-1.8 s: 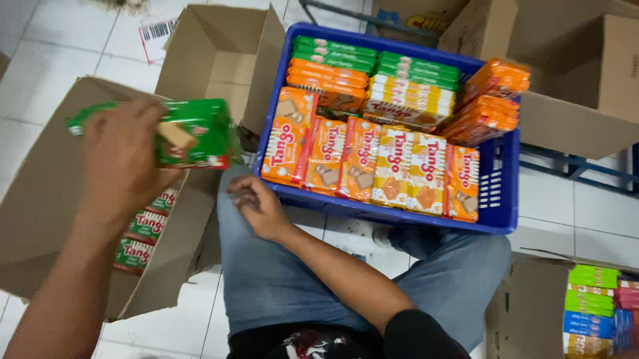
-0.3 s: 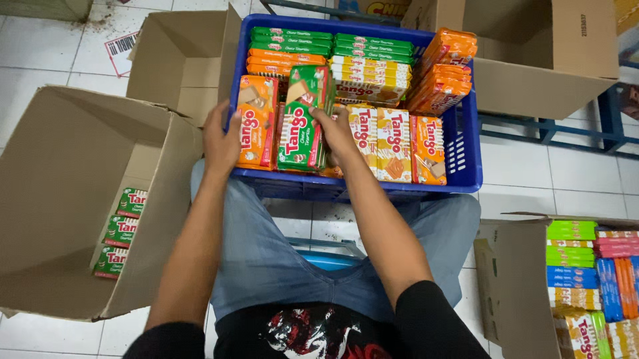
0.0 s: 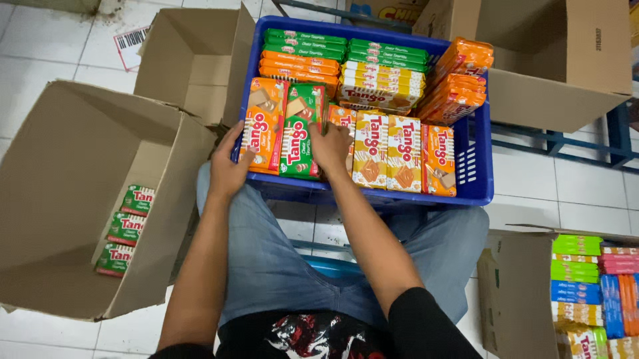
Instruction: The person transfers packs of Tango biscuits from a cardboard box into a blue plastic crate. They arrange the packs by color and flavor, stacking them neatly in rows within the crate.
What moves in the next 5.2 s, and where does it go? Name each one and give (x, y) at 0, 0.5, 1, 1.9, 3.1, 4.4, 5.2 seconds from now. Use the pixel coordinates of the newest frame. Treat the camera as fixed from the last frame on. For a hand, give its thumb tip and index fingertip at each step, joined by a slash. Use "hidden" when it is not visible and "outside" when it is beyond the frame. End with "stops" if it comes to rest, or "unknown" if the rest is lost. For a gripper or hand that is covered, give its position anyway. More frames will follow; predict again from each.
stack of green Tango wafer packs: (140, 200) (140, 200) (140, 200) (140, 200) (164, 196) (271, 84) (337, 131)
left hand: (255, 157)/(244, 128) (251, 155)/(255, 129) (264, 154)/(256, 132) (196, 223)/(190, 196) (162, 212)/(172, 180) (274, 125)/(225, 63) (300, 149)/(287, 114)
right hand: (309, 129)/(326, 131) (307, 133)/(324, 122) (298, 140)/(330, 118) (293, 143)/(326, 116) (157, 211)/(137, 198) (254, 166)/(299, 108) (335, 138)/(359, 123)

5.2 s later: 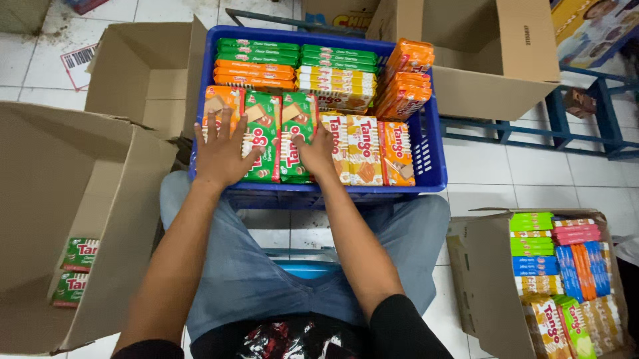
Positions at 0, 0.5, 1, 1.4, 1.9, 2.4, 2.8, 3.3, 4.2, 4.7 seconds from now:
stack of green Tango wafer packs: (82, 253) (82, 253) (82, 253) (82, 253) (82, 253) (82, 253) (92, 248) (115, 253) (81, 205) outside
left hand: (261, 156)/(245, 123) (263, 155)/(245, 122) (263, 157)/(245, 124) (259, 167)/(242, 137) (229, 236)/(216, 206) (83, 271)/(83, 260) (75, 254)/(92, 244) (117, 266)/(130, 240) (75, 235)/(60, 207) outside
right hand: (296, 143)/(318, 127) (294, 146)/(320, 125) (295, 149)/(309, 126) (294, 154)/(304, 129) (290, 156)/(294, 138) (131, 204)/(107, 202) (86, 242)/(88, 229) (84, 240)/(82, 227) (88, 241)/(72, 221) (193, 273)/(173, 246)

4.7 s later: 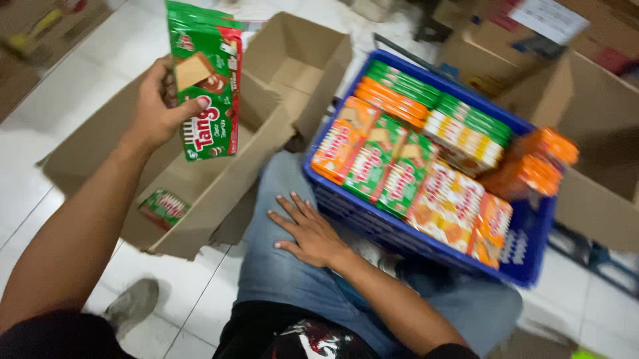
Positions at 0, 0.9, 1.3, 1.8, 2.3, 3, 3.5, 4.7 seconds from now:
stack of green Tango wafer packs: (207, 85) (478, 190) (431, 186) (435, 193) (437, 195) (437, 189) stops
stack of green Tango wafer packs: (165, 208) (165, 208) (165, 208) (165, 208) (165, 208) (165, 208) (165, 208) (176, 216)
left hand: (206, 106)/(191, 74) (418, 190)/(422, 154) (414, 188)/(409, 153) (411, 187)/(405, 152) (377, 165)/(372, 129) (364, 175)/(365, 143) (275, 204)/(260, 184) (186, 220)/(199, 214)
right hand: (276, 250)/(270, 218) (495, 203)/(504, 194) (446, 195)/(451, 191) (448, 208)/(455, 199) (443, 207)/(467, 192) (433, 208)/(452, 189) (394, 199)/(408, 175) (213, 185)/(201, 171)

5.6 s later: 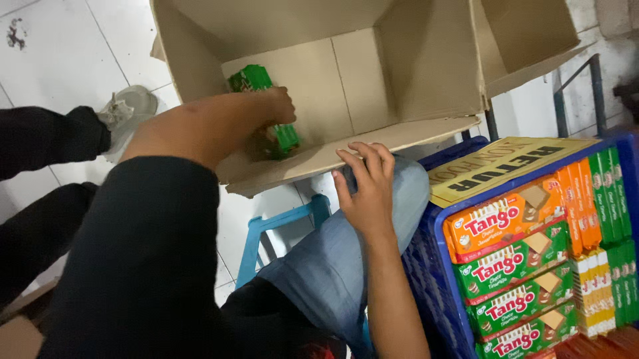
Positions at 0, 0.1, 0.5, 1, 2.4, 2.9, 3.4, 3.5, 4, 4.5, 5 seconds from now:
stack of green Tango wafer packs: (265, 112) (285, 107) (330, 68) (574, 279) outside outside stops
large open cardboard box with yellow print: (315, 80) (315, 80) (315, 80) (315, 80) (315, 80) (315, 80) (315, 80) (309, 61) (309, 46) outside (539, 61)
left hand: (276, 122)/(284, 118) (279, 131)/(307, 113) (332, 97)/(335, 39) (581, 304)/(589, 238) outside/(567, 342) outside/(556, 334) (416, 253)/(432, 233) (332, 217)/(357, 172) (258, 184)/(249, 181) (433, 83)/(422, 79) (507, 83)/(572, 69)
right hand: (335, 175)/(337, 157) (337, 176)/(340, 158) (353, 196)/(351, 187) (563, 340)/(607, 296) outside outside outside outside (469, 325)/(473, 319) (384, 185)/(418, 152) (405, 191)/(420, 167)

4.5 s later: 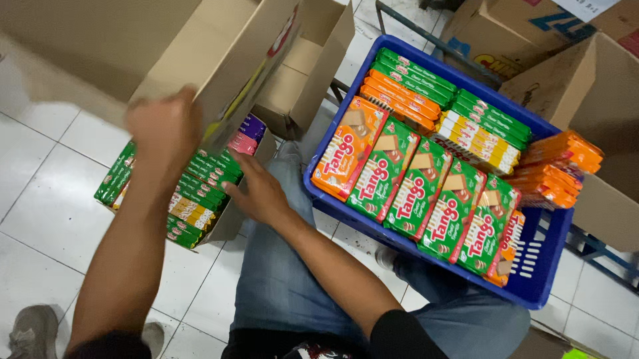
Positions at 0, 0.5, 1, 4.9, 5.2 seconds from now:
large open cardboard box with yellow print: (170, 45) (264, 57) (255, 69) stops
left hand: (198, 111)/(190, 114) (279, 72)/(295, 39) (228, 279)/(219, 257) (44, 266)/(48, 231) outside/(6, 171)
right hand: (225, 190)/(229, 153) (241, 182)/(238, 161) (242, 189)/(229, 187) (247, 252)/(243, 233) (206, 256)/(208, 237)

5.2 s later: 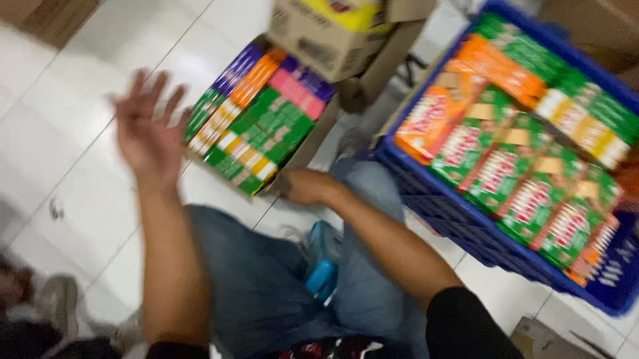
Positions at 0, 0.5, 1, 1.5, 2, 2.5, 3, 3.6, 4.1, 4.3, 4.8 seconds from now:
stack of green Tango wafer packs: (233, 172) (233, 172) (237, 172) (238, 173) (240, 170) (222, 136) (492, 131) outside outside outside outside
left hand: (115, 103)/(144, 78) (199, 143)/(201, 134) (226, 161)/(210, 151) (220, 159)/(212, 157) (229, 154)/(200, 154) (242, 152)/(194, 133) (450, 165)/(436, 119) (501, 228)/(512, 194) (495, 228)/(515, 194) (502, 231)/(518, 198) (491, 229)/(509, 197)
right hand: (282, 202)/(283, 186) (263, 194)/(260, 186) (262, 198)/(264, 191) (258, 204)/(263, 191) (250, 205)/(260, 181) (241, 174)/(253, 146) (457, 153)/(515, 131) outside outside outside outside

